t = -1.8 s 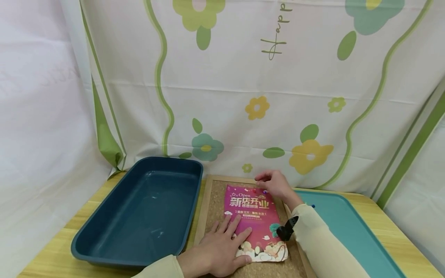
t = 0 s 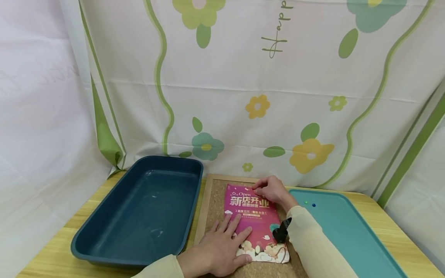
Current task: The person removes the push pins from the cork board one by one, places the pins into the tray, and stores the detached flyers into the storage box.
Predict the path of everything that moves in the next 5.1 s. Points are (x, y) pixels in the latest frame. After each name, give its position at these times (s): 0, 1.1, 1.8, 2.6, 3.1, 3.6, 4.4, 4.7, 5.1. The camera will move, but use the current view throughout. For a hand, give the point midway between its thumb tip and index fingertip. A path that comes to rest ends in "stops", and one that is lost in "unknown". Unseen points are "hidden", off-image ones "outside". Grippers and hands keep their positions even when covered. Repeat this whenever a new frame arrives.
red push pin: (254, 189) (254, 189) (254, 189) (255, 188) (256, 185) (266, 181) (284, 183) (292, 185) (304, 190)
right hand: (255, 191) (255, 192) (256, 193) (256, 191) (257, 187) (267, 182) (285, 185) (294, 187) (305, 192)

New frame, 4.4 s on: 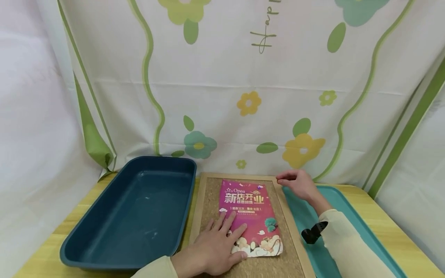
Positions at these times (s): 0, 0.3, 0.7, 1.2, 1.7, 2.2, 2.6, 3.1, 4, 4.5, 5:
red push pin: (277, 179) (286, 181) (297, 185) (303, 193) (303, 196) stops
right hand: (279, 180) (287, 182) (299, 187) (305, 195) (306, 197) (307, 198) (305, 194) (294, 182) (266, 174) (258, 182) (260, 189)

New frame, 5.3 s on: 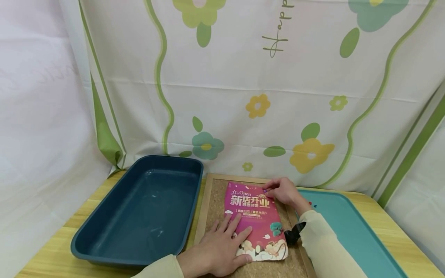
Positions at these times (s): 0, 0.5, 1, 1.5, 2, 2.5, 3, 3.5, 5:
purple push pin: (265, 191) (265, 191) (264, 191) (264, 191) (264, 191) (265, 191) (265, 191) (270, 189) (311, 205)
right hand: (266, 192) (265, 192) (266, 193) (266, 193) (265, 194) (266, 194) (266, 193) (271, 191) (313, 206)

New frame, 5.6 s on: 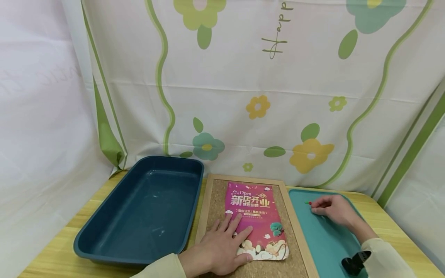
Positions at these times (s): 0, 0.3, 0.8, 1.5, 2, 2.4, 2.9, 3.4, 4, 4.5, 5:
pink printed flyer: (254, 219) (254, 219) (254, 219) (254, 219) (254, 219) (254, 219) (254, 219) (254, 219) (257, 217) (258, 213) (257, 210)
right hand: (314, 210) (314, 211) (314, 211) (310, 200) (299, 193) (288, 188) (278, 185) (270, 189) (275, 189) (277, 187) (276, 185)

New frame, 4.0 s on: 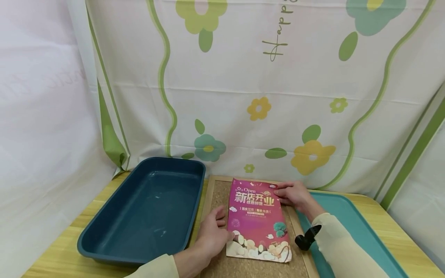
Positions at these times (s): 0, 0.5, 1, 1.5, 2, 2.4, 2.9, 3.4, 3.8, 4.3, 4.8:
pink printed flyer: (258, 219) (259, 214) (258, 211) (255, 202) (246, 193) (232, 188) (210, 186) (188, 185) (176, 192) (163, 195) hidden
left hand: (229, 222) (229, 224) (229, 223) (224, 211) (215, 201) (199, 196) (177, 192) (155, 190) (142, 193) (132, 195) unknown
right hand: (276, 190) (278, 188) (277, 186) (277, 180) (269, 173) (258, 169) (239, 167) (220, 166) (208, 168) (196, 169) unknown

